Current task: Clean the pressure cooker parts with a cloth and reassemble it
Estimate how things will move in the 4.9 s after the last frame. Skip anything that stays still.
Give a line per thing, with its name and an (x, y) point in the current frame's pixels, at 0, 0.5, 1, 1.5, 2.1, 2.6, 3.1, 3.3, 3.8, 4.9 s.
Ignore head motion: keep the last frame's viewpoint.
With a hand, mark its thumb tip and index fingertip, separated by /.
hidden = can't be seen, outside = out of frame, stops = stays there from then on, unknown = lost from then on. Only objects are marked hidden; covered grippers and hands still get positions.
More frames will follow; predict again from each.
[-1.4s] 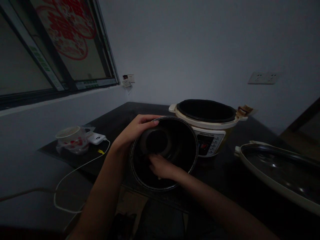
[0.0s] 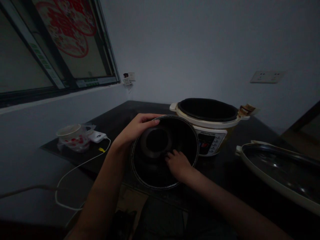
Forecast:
gold inner pot with black interior: (165, 151) (165, 153) (166, 156) (164, 157) (168, 157) (170, 157) (168, 157) (167, 158) (164, 158) (156, 153)
black cloth with white edge: (170, 158) (154, 172) (182, 164) (186, 141) (142, 165) (156, 140) (145, 174) (163, 167) (172, 132) (175, 164)
left hand: (162, 122)/(167, 116) (163, 124)/(168, 118) (165, 127)/(171, 120) (165, 126)/(170, 118) (167, 127)/(173, 121) (166, 124)/(174, 123) (170, 130)/(174, 122) (169, 132)/(174, 122) (166, 128)/(173, 121) (147, 121)/(151, 115)
right hand: (168, 164)/(164, 162) (144, 187)/(144, 173) (177, 185)/(177, 163) (184, 150)/(175, 142) (136, 161)/(130, 151) (168, 127)/(166, 122) (138, 165)/(132, 150) (163, 180)/(155, 167) (173, 139)/(159, 142) (175, 172)/(171, 169)

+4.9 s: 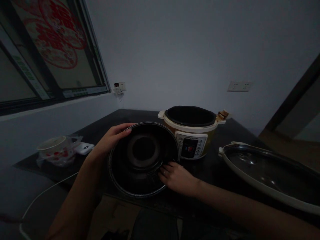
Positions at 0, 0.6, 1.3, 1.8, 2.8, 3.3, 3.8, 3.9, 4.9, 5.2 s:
gold inner pot with black interior: (143, 159) (138, 162) (134, 157) (129, 158) (130, 156) (146, 164) (158, 171) (158, 172) (156, 163) (148, 165)
black cloth with white edge: (165, 170) (161, 173) (158, 168) (155, 164) (165, 174) (181, 177) (191, 185) (192, 185) (181, 152) (159, 161)
left hand: (134, 130)/(139, 124) (117, 140)/(119, 128) (148, 172)/(153, 161) (156, 186)/(151, 158) (139, 193)/(147, 173) (143, 205)/(149, 190) (133, 212)/(145, 199) (131, 211)/(144, 196) (135, 173)/(138, 161) (124, 165)/(130, 157)
right hand: (164, 178)/(161, 175) (156, 187)/(157, 188) (148, 186)/(151, 188) (154, 174)/(157, 176) (164, 166)/(164, 159) (177, 176)/(175, 169) (188, 195)/(185, 185) (189, 195)/(186, 185) (180, 164)/(174, 145) (154, 190)/(147, 164)

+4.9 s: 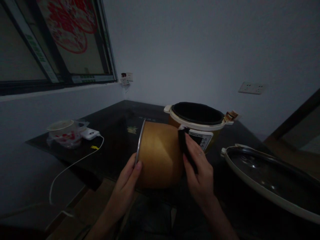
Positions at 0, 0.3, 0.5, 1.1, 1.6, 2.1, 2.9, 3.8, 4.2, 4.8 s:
gold inner pot with black interior: (159, 155) (152, 155) (149, 155) (148, 158) (150, 151) (147, 160) (146, 161) (150, 154) (148, 152) (147, 152)
black cloth with white edge: (186, 147) (164, 153) (159, 148) (152, 125) (153, 154) (145, 126) (145, 125) (149, 181) (149, 161) (149, 150)
left hand: (139, 161)/(142, 151) (129, 153)/(135, 146) (128, 152)/(137, 147) (124, 153)/(136, 150) (123, 154)/(130, 152) (121, 159)/(134, 155) (119, 160)/(128, 158) (129, 144)/(137, 143) (126, 142)/(138, 142) (122, 144)/(132, 145)
right hand: (184, 158)/(180, 139) (157, 179)/(152, 154) (149, 163)/(149, 146) (154, 128)/(149, 122) (134, 173)/(125, 155) (142, 133)/(136, 124) (143, 132)/(137, 123) (136, 206)/(126, 195) (142, 183)/(127, 170) (131, 173)/(122, 154)

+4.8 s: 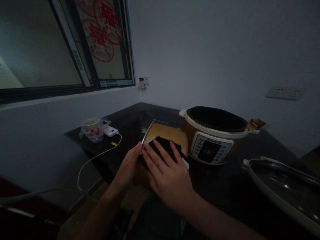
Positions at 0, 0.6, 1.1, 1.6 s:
gold inner pot with black interior: (163, 153) (163, 154) (161, 160) (159, 170)
black cloth with white edge: (166, 151) (158, 157) (161, 127) (158, 139)
left hand: (142, 143)/(149, 145) (130, 142)/(153, 142) (149, 150)/(151, 145) (146, 151)/(149, 148)
right hand: (149, 171)/(142, 152) (151, 166)/(143, 148) (163, 126)/(157, 124) (153, 153)/(145, 138)

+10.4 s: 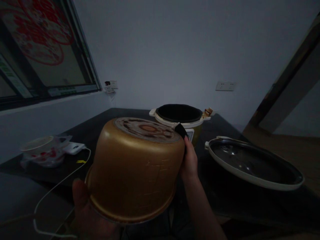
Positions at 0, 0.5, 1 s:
gold inner pot with black interior: (136, 170) (130, 172) (124, 173)
black cloth with white edge: (182, 133) (153, 166) (176, 149)
right hand: (184, 137)/(179, 133) (145, 186)/(138, 156) (174, 155)/(173, 143)

